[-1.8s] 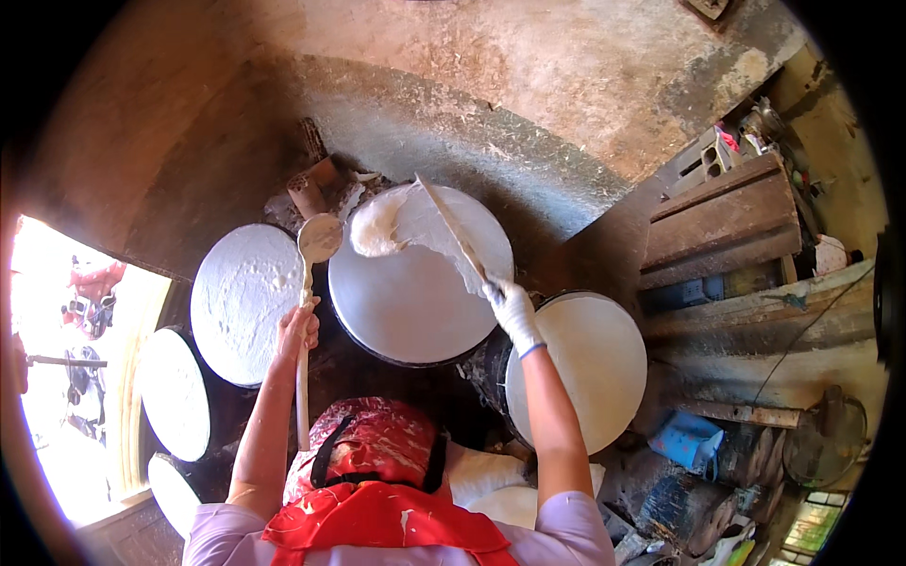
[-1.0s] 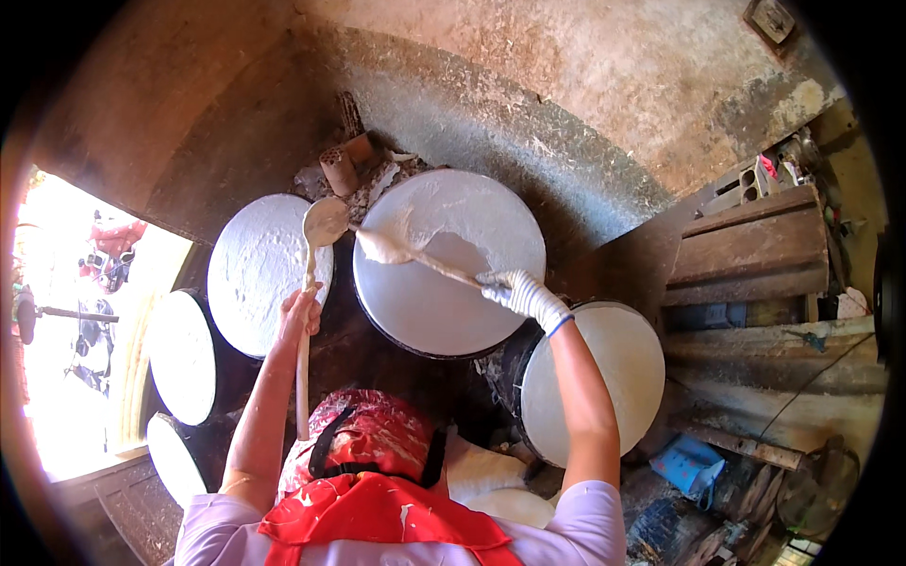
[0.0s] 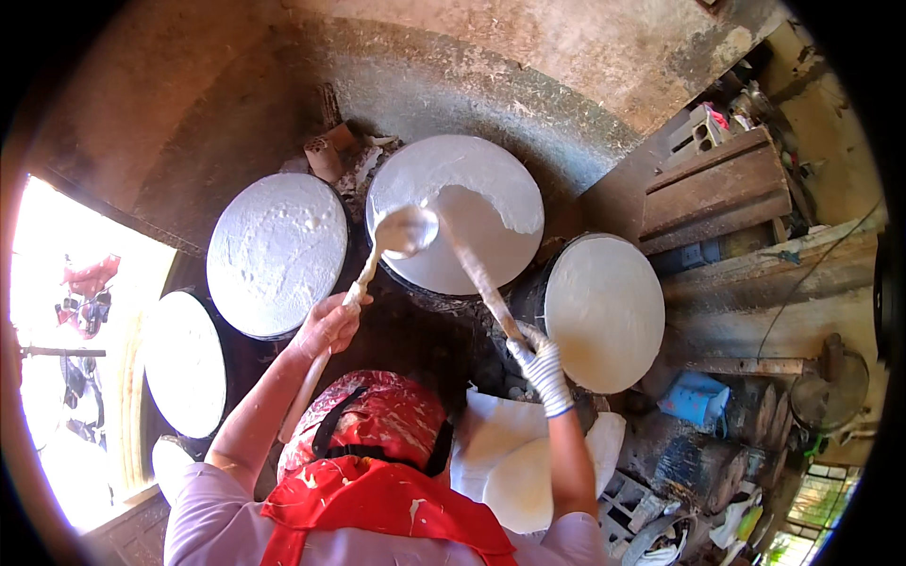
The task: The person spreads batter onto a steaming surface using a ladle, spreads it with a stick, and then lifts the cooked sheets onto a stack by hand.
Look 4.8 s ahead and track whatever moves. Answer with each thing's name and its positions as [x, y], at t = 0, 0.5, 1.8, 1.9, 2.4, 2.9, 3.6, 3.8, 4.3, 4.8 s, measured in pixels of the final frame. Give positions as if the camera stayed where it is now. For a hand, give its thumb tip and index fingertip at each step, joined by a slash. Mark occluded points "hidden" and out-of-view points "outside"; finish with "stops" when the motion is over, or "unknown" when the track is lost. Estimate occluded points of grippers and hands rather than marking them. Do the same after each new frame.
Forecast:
long-handled metal ladle: [357, 290] [289, 309] [314, 326] [313, 333] [357, 337] [347, 320] [316, 317] [336, 319] [327, 322] [319, 324]
flat wooden spreading stick: [478, 276] [381, 269] [494, 296] [493, 302] [497, 285] [504, 305] [551, 238] [491, 235] [501, 255] [516, 276]
left hand: [352, 302]/[368, 304] [284, 326]/[304, 321] [321, 379]/[346, 321] [319, 379]/[341, 317] [354, 361]/[378, 327] [340, 344]/[367, 321] [308, 347]/[335, 329] [324, 345]/[354, 330] [315, 350]/[345, 334] [310, 344]/[338, 330]
right hand: [510, 344]/[514, 327] [373, 295]/[365, 293] [508, 344]/[497, 357] [513, 344]/[503, 360] [516, 332]/[510, 352] [521, 358]/[512, 376] [541, 290]/[553, 275] [488, 287]/[499, 264] [495, 287]/[504, 274] [496, 322]/[505, 311]

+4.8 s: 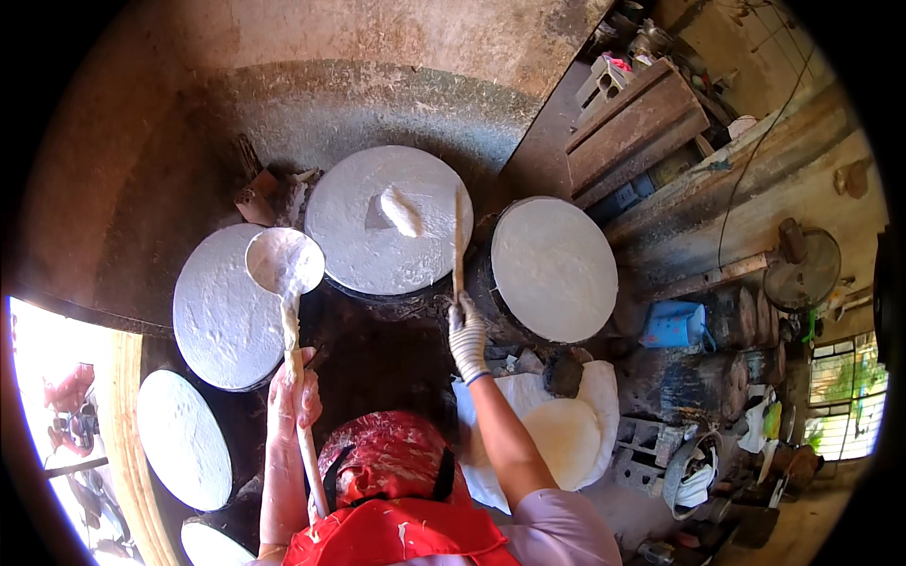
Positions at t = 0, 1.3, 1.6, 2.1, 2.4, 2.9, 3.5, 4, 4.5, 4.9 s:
long-handled metal ladle: [292, 350] [345, 268] [315, 231] [263, 278] [284, 288] [358, 299] [414, 272] [419, 271] [440, 265] [418, 276]
flat wooden spreading stick: [459, 259] [402, 296] [377, 309] [397, 286] [436, 292] [609, 300] [622, 311] [630, 297] [645, 274] [620, 285]
left hand: [289, 370]/[310, 351] [345, 262]/[352, 274] [312, 208]/[332, 207] [255, 276]/[280, 267] [273, 292]/[299, 283] [339, 312]/[373, 301] [398, 280]/[425, 282] [405, 277]/[427, 282] [426, 275]/[450, 276] [405, 284]/[430, 281]
right hand: [453, 306]/[459, 295] [412, 320]/[403, 318] [402, 372]/[408, 356] [400, 338]/[405, 321] [428, 346]/[439, 329] [577, 342]/[574, 348] [591, 337]/[590, 345] [603, 326]/[604, 334] [608, 308]/[606, 314] [591, 323]/[593, 331]

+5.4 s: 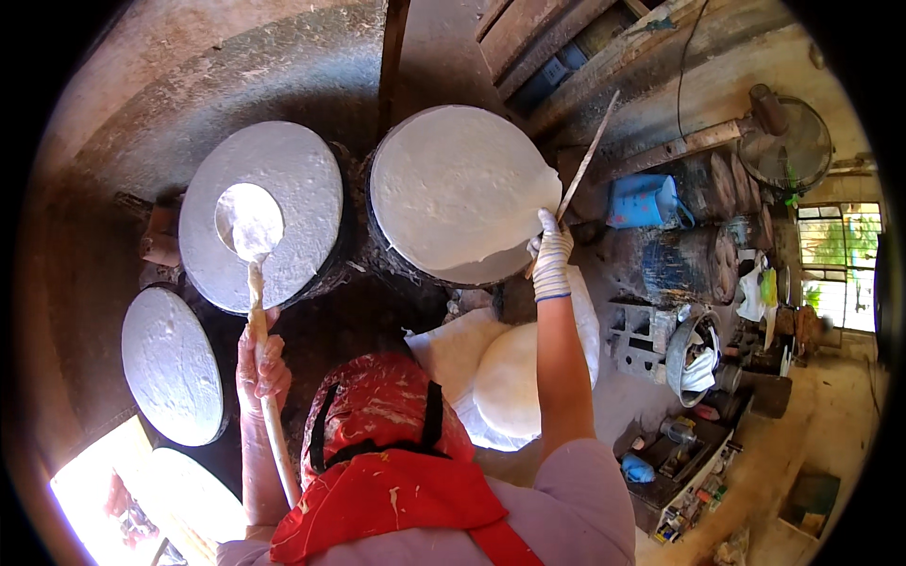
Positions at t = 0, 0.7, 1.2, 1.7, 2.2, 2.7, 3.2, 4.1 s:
long-handled metal ladle: [258, 320] [244, 336] [277, 294] [280, 295] [254, 308] [174, 304] [147, 361] [228, 385]
flat wooden spreading stick: [582, 167] [517, 165] [355, 273] [348, 299] [317, 294] [311, 285] [356, 288] [360, 256]
left hand: [246, 331]/[273, 311] [233, 356]/[258, 329] [279, 286]/[291, 289] [283, 285]/[292, 299] [242, 277]/[266, 267] [165, 301]/[183, 282] [143, 365]/[152, 342] [218, 396]/[238, 373]
right hand: [542, 210]/[546, 213] [512, 251]/[520, 256] [395, 341]/[392, 318] [376, 357]/[369, 343] [358, 370]/[350, 348] [357, 346]/[351, 325] [377, 360]/[384, 335] [429, 279]/[434, 251]

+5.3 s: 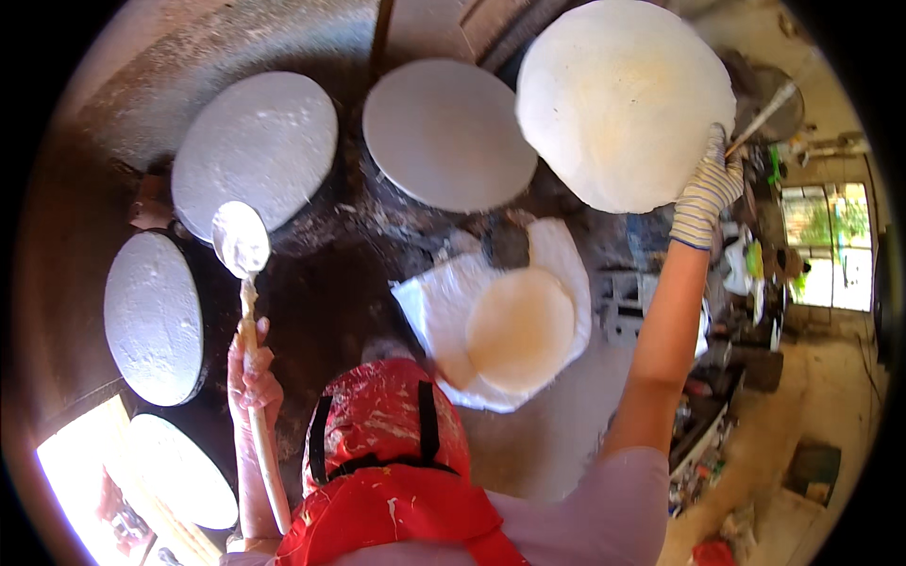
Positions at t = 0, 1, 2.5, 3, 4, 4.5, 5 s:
long-handled metal ladle: [249, 328] [372, 383] [359, 488] [351, 510] [369, 528] [312, 453] [480, 205]
flat wooden spreading stick: [750, 127] [595, 338] [347, 473] [361, 499] [326, 508] [327, 383] [545, 246]
round cooked white sheet: [624, 106] [447, 320] stops
left hand: [235, 342]/[263, 322] [360, 394]/[386, 375] [355, 488]/[360, 486] [348, 513]/[345, 505] [372, 532]/[366, 522] [314, 458]/[322, 444] [490, 189]/[494, 191]
right hand: [711, 126]/[709, 134] [571, 354]/[568, 355] [361, 467]/[354, 466] [388, 489]/[369, 489] [381, 495]/[364, 492] [412, 424]/[399, 406] [549, 329]/[557, 308]

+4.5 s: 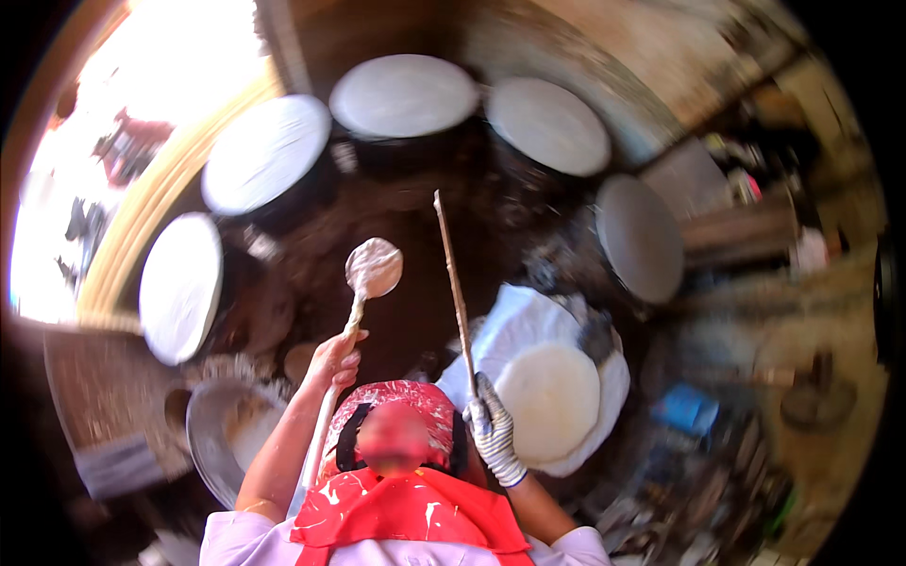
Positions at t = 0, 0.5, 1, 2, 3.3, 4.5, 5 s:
long-handled metal ladle: [350, 328] [673, 291] [666, 288] [666, 237] [643, 215] [622, 197] [608, 188]
flat wooden spreading stick: [457, 294] [693, 346] [658, 331] [673, 274] [665, 274] [656, 250] [644, 253]
left hand: [348, 332]/[365, 335] [687, 286]/[682, 293] [675, 296]/[670, 296] [663, 242]/[671, 234] [647, 223]/[643, 215] [625, 198]/[620, 208] [613, 189]/[604, 199]
right hand: [475, 404]/[482, 378] [659, 408]/[671, 399] [624, 359]/[638, 356] [649, 277]/[653, 285] [640, 287]/[643, 292] [645, 287]/[646, 283] [641, 298]/[642, 294]

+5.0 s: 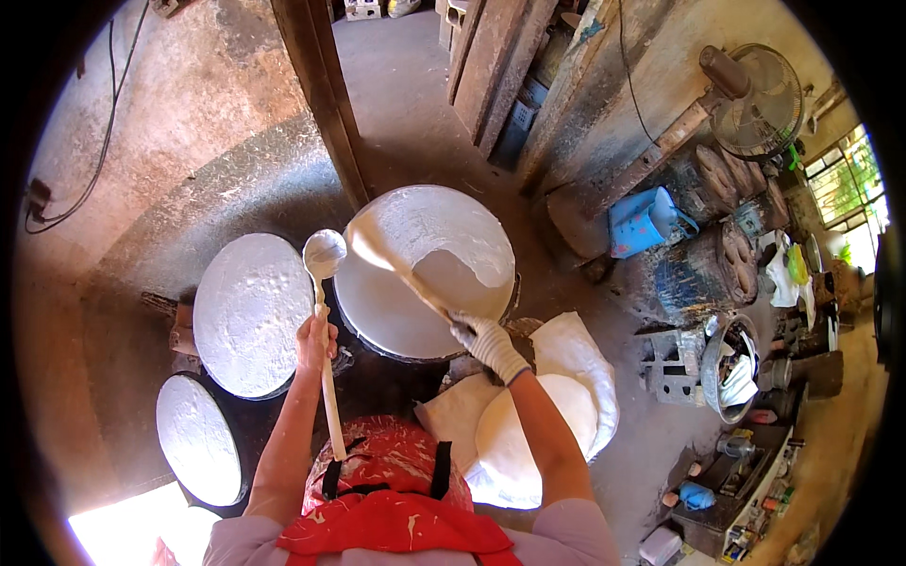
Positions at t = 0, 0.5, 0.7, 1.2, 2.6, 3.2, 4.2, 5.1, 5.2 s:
long-handled metal ladle: [320, 311] [310, 323] [307, 322] [303, 322] [262, 389] [289, 394] [348, 414] [359, 415] [364, 412]
flat wooden spreading stick: [416, 286] [414, 274] [436, 277] [442, 290] [357, 332] [369, 369] [418, 379] [447, 379] [487, 348]
left hand: [321, 313]/[332, 315] [308, 323]/[318, 322] [306, 323]/[316, 322] [302, 324]/[313, 326] [255, 400]/[278, 388] [281, 403]/[301, 394] [343, 425]/[358, 410] [355, 427]/[369, 412] [359, 426]/[372, 411]
right hand: [457, 332]/[457, 317] [461, 310]/[459, 296] [489, 318]/[486, 304] [490, 319]/[490, 307] [357, 357]/[347, 367] [387, 407]/[380, 416] [460, 412]/[459, 429] [501, 406]/[504, 423] [522, 383]/[522, 402]

